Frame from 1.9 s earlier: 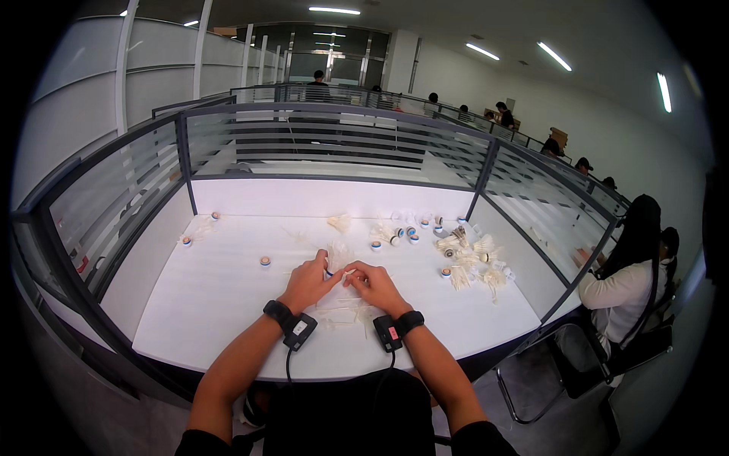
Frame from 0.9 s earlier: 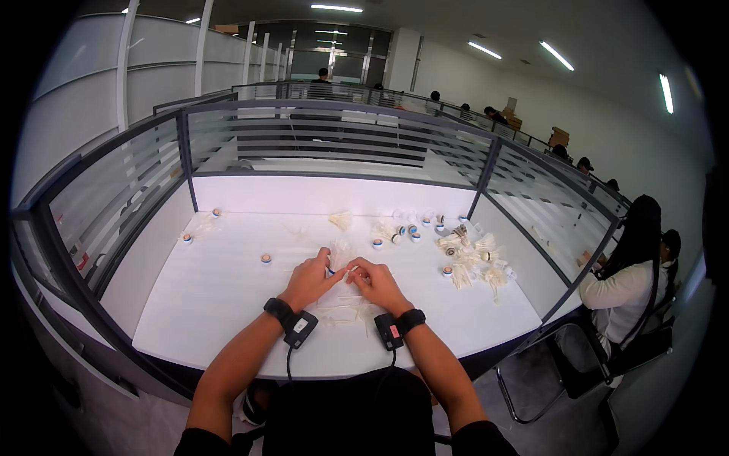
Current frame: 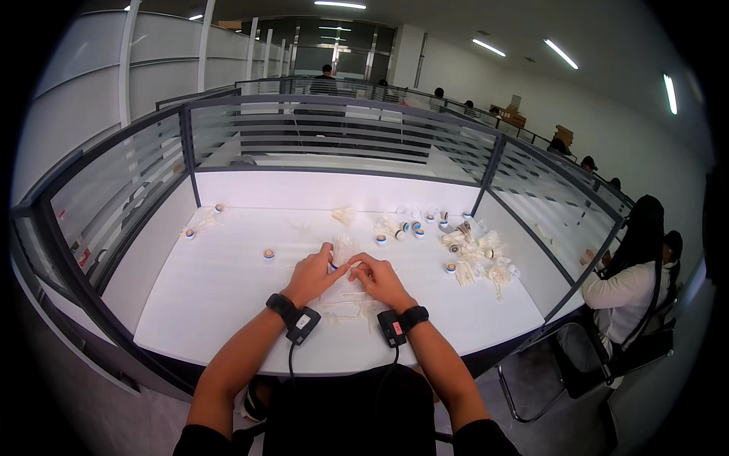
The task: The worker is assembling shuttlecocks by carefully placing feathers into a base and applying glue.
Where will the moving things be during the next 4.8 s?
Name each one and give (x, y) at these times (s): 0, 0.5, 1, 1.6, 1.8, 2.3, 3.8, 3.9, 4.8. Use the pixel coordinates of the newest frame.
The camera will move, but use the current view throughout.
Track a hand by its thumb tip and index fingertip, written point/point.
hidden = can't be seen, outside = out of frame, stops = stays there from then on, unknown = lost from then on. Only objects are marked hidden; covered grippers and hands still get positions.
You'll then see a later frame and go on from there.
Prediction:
right hand: (354, 268)/(352, 262) (354, 267)/(353, 264) (353, 268)/(354, 266) (353, 268)/(353, 266) (355, 268)/(354, 266) (355, 269)/(356, 268) (352, 265)/(360, 236) (351, 265)/(360, 236) (353, 260)/(358, 245)

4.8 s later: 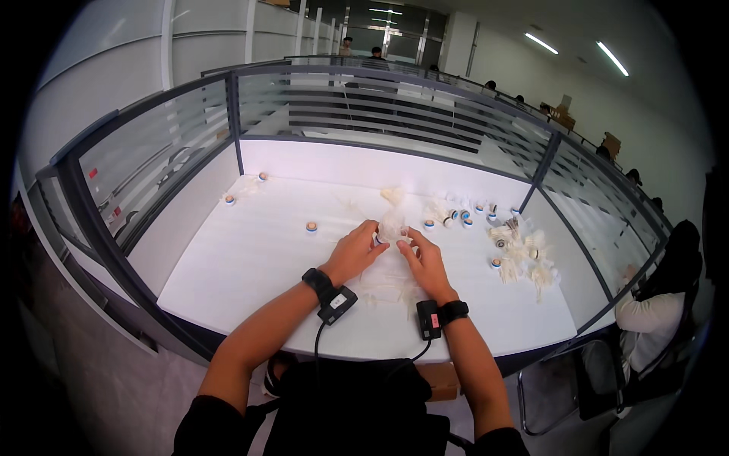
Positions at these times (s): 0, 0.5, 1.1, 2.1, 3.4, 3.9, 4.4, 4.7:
right hand: (398, 242)/(404, 227) (399, 243)/(401, 233) (411, 243)/(406, 228) (410, 237)/(409, 231) (413, 237)/(412, 244) stops

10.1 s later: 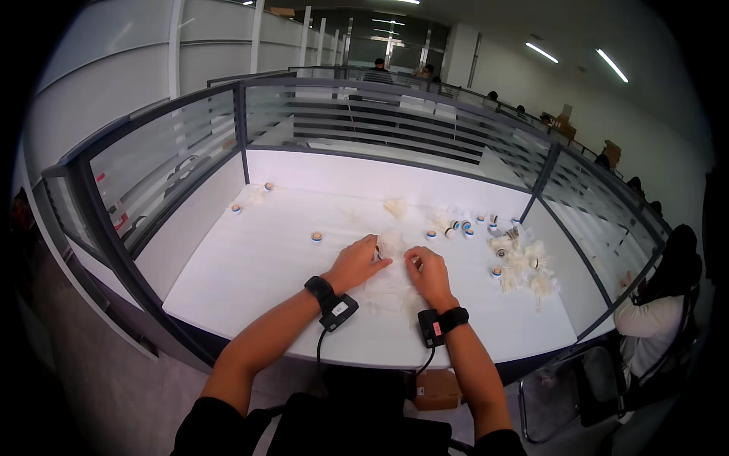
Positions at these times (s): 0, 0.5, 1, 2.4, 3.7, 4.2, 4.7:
left hand: (391, 259)/(375, 249) (391, 259)/(376, 249) (391, 259)/(377, 248) (381, 241)/(380, 234) (382, 241)/(390, 235) (379, 240)/(390, 241) (380, 242)/(393, 243)

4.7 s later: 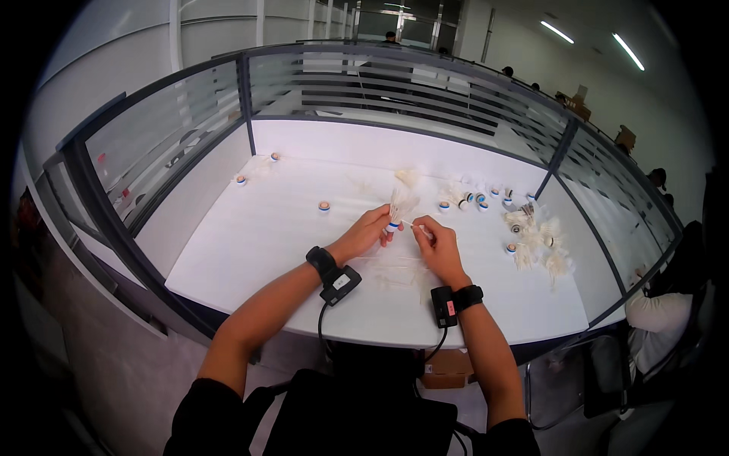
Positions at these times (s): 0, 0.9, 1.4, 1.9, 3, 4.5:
white feather shuttlecock with blue-banded base: (398, 211) (410, 213) (411, 210) (409, 213) (413, 209) (384, 191)
left hand: (391, 212)/(404, 213) (397, 218)/(406, 215) (401, 214)/(404, 213) (400, 213)/(404, 217) (404, 219)/(404, 206) (387, 202)/(386, 194)
right hand: (416, 225)/(416, 225) (411, 224)/(405, 230) (415, 224)/(409, 224) (415, 223)/(413, 224) (420, 222)/(419, 220) (428, 213)/(427, 216)

